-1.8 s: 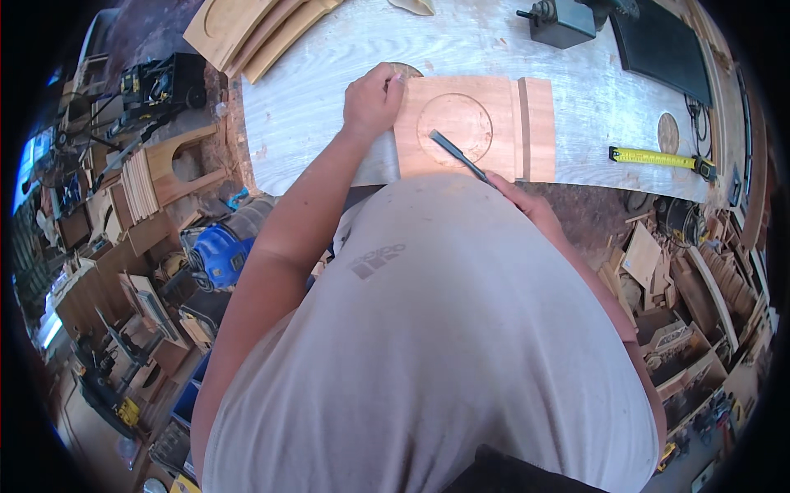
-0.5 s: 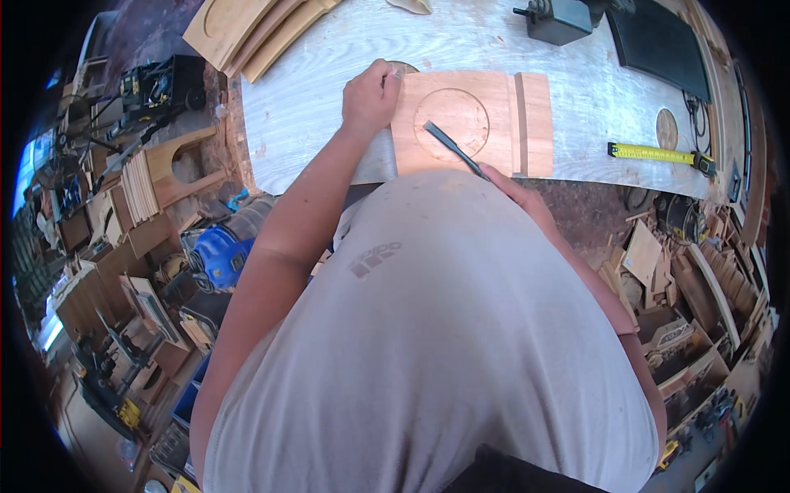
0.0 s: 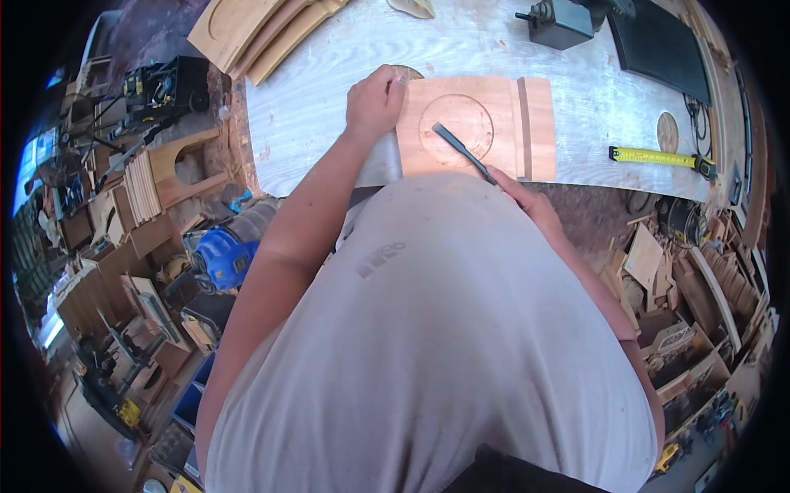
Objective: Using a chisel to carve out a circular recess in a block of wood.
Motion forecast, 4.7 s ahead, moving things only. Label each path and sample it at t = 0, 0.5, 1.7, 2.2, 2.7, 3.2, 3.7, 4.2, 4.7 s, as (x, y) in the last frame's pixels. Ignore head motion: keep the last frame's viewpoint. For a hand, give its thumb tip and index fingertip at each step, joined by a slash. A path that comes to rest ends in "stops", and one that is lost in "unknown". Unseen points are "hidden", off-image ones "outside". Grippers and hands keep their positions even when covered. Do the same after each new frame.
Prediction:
steel chisel with wooden handle: (478, 165) (475, 163) (475, 165) (477, 163) (481, 158) (479, 165) (488, 171) (485, 166) (495, 176)
right hand: (499, 191)/(489, 168) (494, 187)/(484, 166) (495, 188)/(483, 167) (495, 188)/(485, 165) (497, 184)/(489, 159) (503, 190)/(492, 166) (510, 193)/(497, 172) (507, 186)/(493, 163) (515, 193)/(501, 170)

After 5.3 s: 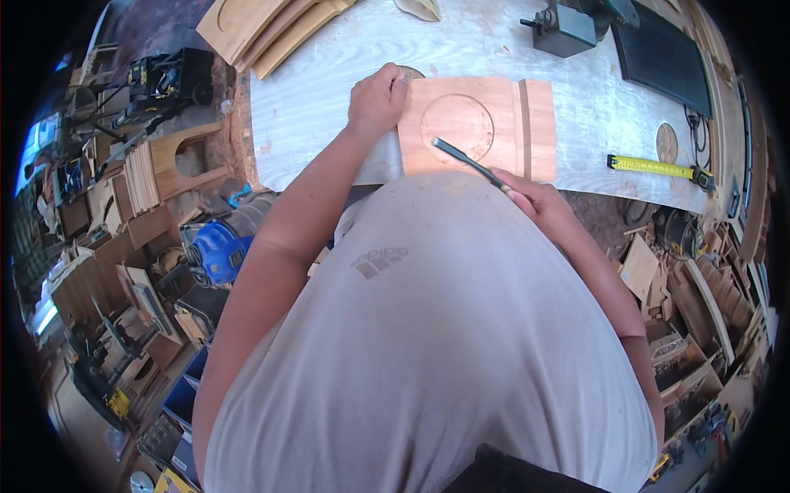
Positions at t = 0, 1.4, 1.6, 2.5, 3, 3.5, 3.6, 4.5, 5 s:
wooden block with circular recess and groove: (476, 129) (412, 77) (434, 79) stops
steel chisel with wooden handle: (486, 174) (511, 131) (500, 132) (493, 142) (496, 152) (507, 145) (508, 144) (509, 141) (488, 135)
left hand: (404, 75)/(397, 79) (360, 114)/(365, 130) (380, 127)/(374, 135) (391, 77)/(380, 61) stops
right hand: (509, 191)/(496, 168) (521, 160)/(520, 127) (513, 158)/(509, 128) (516, 157)/(500, 135) (516, 169)/(503, 145) (529, 158)/(514, 138) (531, 156)/(516, 137) (531, 152)/(514, 133) (516, 148)/(500, 129)

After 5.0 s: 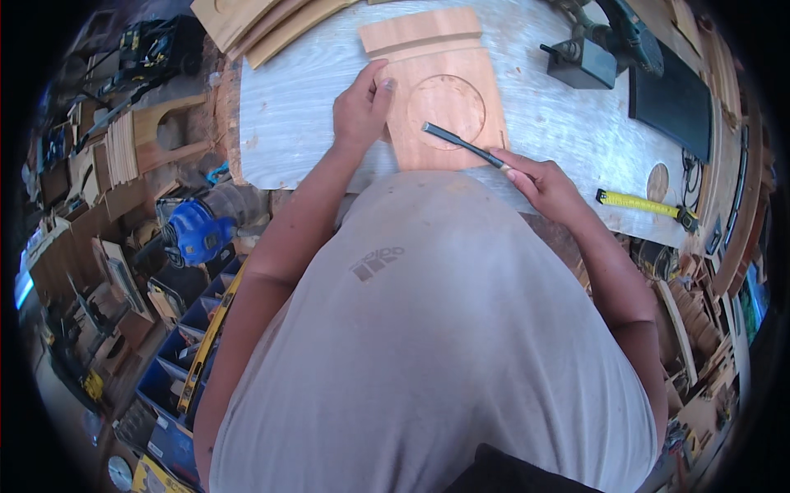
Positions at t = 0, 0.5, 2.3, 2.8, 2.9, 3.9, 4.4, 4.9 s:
steel chisel with wooden handle: (484, 155) (504, 163) (501, 160) (499, 160) (498, 160) (495, 160) (488, 155) (495, 161)
right hand: (510, 173)/(496, 150) (526, 177)/(512, 156) (523, 173)/(508, 152) (521, 173)/(505, 152) (518, 173)/(503, 152) stops

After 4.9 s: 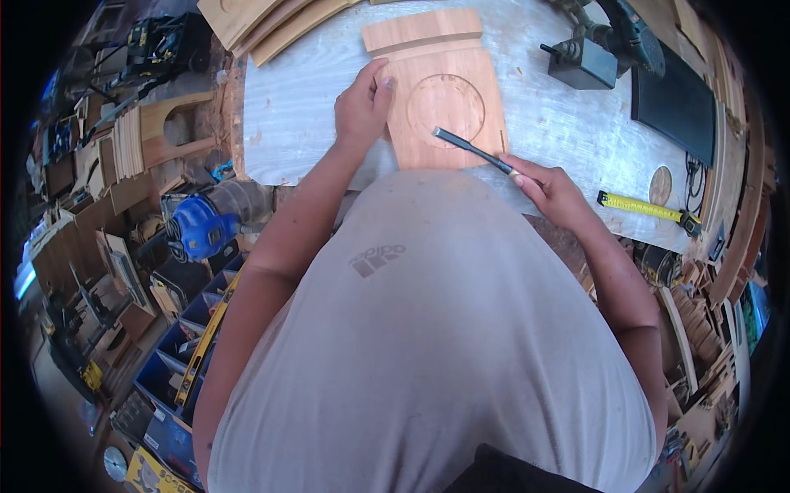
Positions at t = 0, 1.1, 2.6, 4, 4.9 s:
steel chisel with wooden handle: (495, 161) (484, 169) (473, 166) (475, 136) (472, 151)
right hand: (512, 175)/(499, 152) (499, 187)/(491, 163) (492, 186)/(483, 163) (490, 157)/(485, 133) (488, 165)/(479, 141)

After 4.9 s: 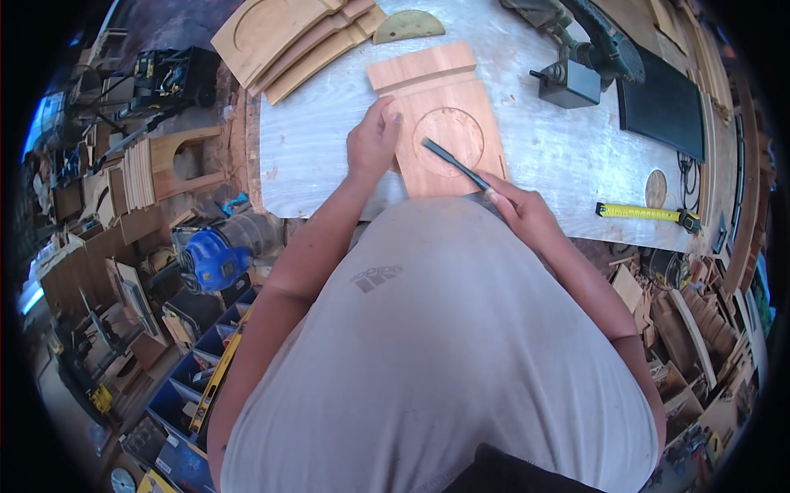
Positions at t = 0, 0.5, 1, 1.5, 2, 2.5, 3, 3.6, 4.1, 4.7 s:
left hand: (397, 116)/(388, 99) (395, 116)/(387, 99) (394, 116)/(387, 99) (393, 115)/(386, 99) (392, 116)/(384, 99) (392, 116)/(386, 99) (393, 116)/(386, 99) (394, 114)/(384, 97) (407, 123)/(386, 113) (411, 125)/(387, 116)

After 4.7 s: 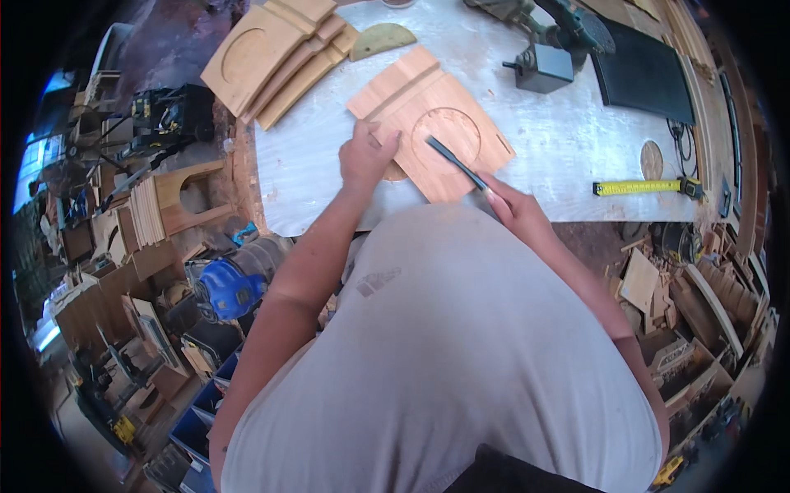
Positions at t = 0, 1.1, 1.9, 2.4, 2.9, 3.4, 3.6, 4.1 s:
wooden block with circular recess and groove: (432, 124) (432, 124) (420, 129) (422, 85) (412, 118) (423, 128) stops
steel chisel with wooden handle: (474, 177) (483, 164) (532, 158) (530, 153) (531, 154) (522, 159) (490, 170) (478, 152)
left hand: (399, 134)/(375, 128) (391, 133)/(371, 128) (409, 102)/(407, 69) (369, 95)/(359, 90) (366, 124)/(361, 136) (384, 108)/(357, 98) (387, 89)/(358, 66) (389, 94)/(375, 70)
right hand: (486, 190)/(479, 169) (496, 180)/(490, 159) (534, 178)/(535, 158) (531, 174)/(533, 151) (532, 176)/(534, 152) (529, 178)/(526, 157) (510, 185)/(500, 160) (503, 166)/(487, 146)

